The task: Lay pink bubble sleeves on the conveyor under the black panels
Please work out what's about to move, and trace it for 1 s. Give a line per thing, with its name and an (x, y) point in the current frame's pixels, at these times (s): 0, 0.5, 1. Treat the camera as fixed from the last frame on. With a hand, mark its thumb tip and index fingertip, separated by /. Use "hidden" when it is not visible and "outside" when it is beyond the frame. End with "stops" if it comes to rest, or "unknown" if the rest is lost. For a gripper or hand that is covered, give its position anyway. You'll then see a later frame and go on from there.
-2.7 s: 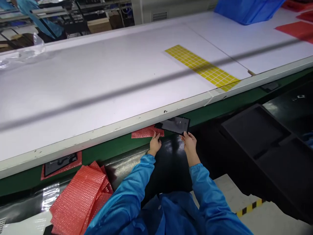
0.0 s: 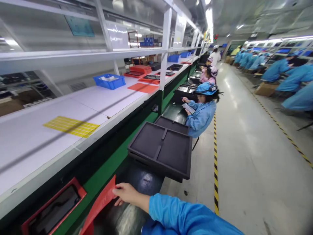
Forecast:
pink bubble sleeve: (100, 204) (102, 164) (115, 148)
right hand: (111, 193)/(112, 194) (164, 202)/(165, 204) (183, 211)/(185, 215)

